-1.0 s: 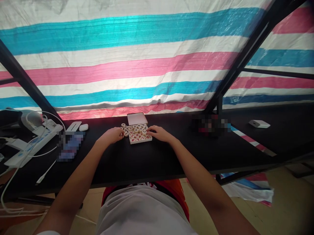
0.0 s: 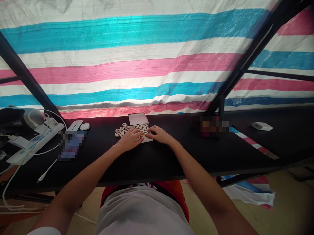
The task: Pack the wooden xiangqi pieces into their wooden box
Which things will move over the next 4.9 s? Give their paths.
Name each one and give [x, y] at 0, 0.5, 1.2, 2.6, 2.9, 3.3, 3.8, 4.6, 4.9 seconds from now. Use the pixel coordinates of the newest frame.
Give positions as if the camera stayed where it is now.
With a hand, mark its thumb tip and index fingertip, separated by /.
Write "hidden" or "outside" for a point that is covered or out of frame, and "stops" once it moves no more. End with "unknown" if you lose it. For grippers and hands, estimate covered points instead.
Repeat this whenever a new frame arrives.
round wooden xiangqi piece: hidden hidden hidden [136, 132] [128, 139] [127, 138] hidden hidden hidden
left hand: [143, 138]/[145, 135] [144, 139]/[145, 137] [124, 144]/[126, 142] [137, 134]/[132, 136] [130, 143]/[125, 140] [124, 139]/[121, 139] [129, 138]/[126, 140] [140, 138]/[143, 137] [137, 137]/[137, 137]

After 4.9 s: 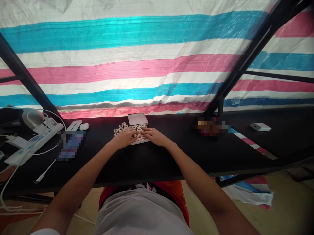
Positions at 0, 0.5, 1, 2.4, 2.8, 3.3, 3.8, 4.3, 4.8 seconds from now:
round wooden xiangqi piece: hidden hidden hidden hidden hidden hidden hidden [131, 134] [126, 142]
left hand: [136, 137]/[136, 137] [123, 146]/[121, 144] [126, 148]/[123, 147] [132, 142]/[127, 144] [133, 144]/[128, 146] [133, 140]/[129, 143] [140, 141]/[139, 137] [132, 140]/[131, 137] [121, 143]/[124, 145]
right hand: [145, 134]/[140, 133] [147, 133]/[144, 133] [142, 134]/[140, 130] [140, 137]/[139, 134] [137, 138]/[136, 132] [141, 136]/[138, 133] [148, 131]/[144, 128] stops

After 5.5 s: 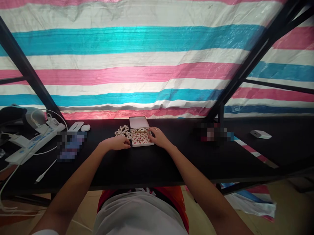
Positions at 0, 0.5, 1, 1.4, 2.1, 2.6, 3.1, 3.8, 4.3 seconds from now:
left hand: [129, 147]/[130, 148] [127, 146]/[123, 147] [130, 148]/[128, 149] [134, 141]/[133, 143] [138, 144]/[139, 143] [132, 144]/[132, 142] [127, 148]/[125, 146] [124, 144]/[124, 144] [130, 148]/[129, 149]
right hand: [149, 135]/[146, 132] [149, 134]/[145, 134] [146, 134]/[143, 134] [145, 136]/[143, 132] [142, 144]/[136, 145] [148, 135]/[145, 134] [148, 136]/[145, 135] [142, 138]/[140, 134] [143, 137]/[140, 134]

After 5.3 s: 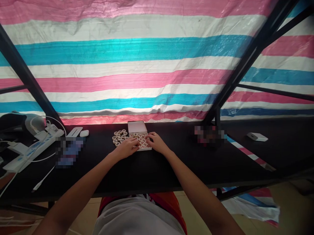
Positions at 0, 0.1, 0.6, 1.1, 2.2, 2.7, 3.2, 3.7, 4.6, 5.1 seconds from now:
round wooden xiangqi piece: hidden hidden hidden hidden hidden [127, 143] [124, 151] hidden hidden hidden
round wooden xiangqi piece: hidden hidden hidden hidden hidden hidden hidden hidden [145, 135] [152, 136]
left hand: [138, 147]/[137, 147] [134, 148]/[132, 147] [123, 154]/[124, 154] [122, 148]/[125, 149] [127, 143]/[126, 145] [130, 145]/[129, 142] [125, 150]/[124, 151] [125, 152]/[121, 152] [130, 150]/[129, 148] [131, 151]/[129, 150]
right hand: [147, 139]/[144, 138] [147, 139]/[144, 138] [146, 138]/[143, 135] [136, 139]/[136, 137] [133, 138]/[133, 136] [132, 146]/[129, 141] [146, 136]/[144, 136] [146, 136]/[144, 135] [143, 136]/[145, 135] [152, 135]/[152, 135]

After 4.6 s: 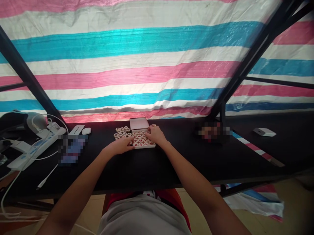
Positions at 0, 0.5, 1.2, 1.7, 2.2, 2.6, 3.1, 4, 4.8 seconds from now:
round wooden xiangqi piece: [149, 132] [156, 132] [154, 132] stops
round wooden xiangqi piece: hidden hidden [150, 133] [159, 131] [157, 133] [155, 135] [154, 136] hidden hidden
right hand: [146, 133]/[148, 131] [155, 131]/[156, 131] [148, 133]/[149, 133] [158, 131]/[159, 132] [156, 133]/[159, 134] [153, 136]/[155, 132] [154, 132]/[153, 132] [147, 135]/[142, 132] [146, 134]/[144, 129]

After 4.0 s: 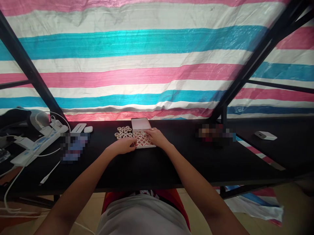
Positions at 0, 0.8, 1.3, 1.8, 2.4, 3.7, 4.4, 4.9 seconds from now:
round wooden xiangqi piece: hidden [149, 132] [161, 136] [159, 139] stops
right hand: [149, 134]/[144, 132] [148, 134]/[146, 129] [161, 135]/[159, 132] [159, 141]/[158, 132] [156, 134]/[155, 132] [158, 144]/[159, 143] [151, 143]/[149, 141] [160, 127]/[160, 125]

